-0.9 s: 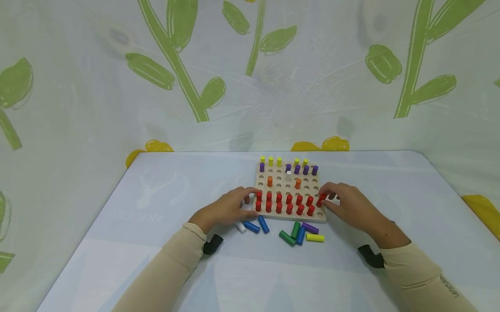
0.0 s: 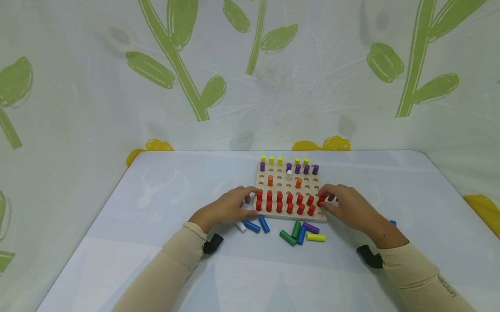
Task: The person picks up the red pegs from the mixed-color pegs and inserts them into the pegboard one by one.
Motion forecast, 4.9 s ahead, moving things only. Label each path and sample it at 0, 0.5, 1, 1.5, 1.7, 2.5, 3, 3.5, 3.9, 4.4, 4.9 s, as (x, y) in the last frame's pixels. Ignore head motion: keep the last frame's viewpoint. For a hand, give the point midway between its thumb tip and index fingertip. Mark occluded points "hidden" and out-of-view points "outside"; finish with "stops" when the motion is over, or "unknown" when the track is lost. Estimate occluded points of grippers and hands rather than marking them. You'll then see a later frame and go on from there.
red cylindrical peg: hidden hidden hidden hidden hidden (363, 222) (361, 217) (360, 214) (357, 211) (343, 205) (333, 201)
right hand: (318, 203) (318, 204) (318, 205) (326, 203) (332, 204) (354, 214) (356, 218) (354, 219) (352, 217) (337, 209) (327, 206)

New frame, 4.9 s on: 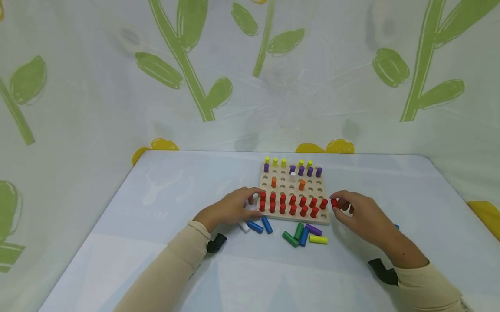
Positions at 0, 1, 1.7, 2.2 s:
red cylindrical peg: (336, 204) (327, 212) (326, 213) hidden
right hand: (330, 208) (325, 215) (323, 218) unknown

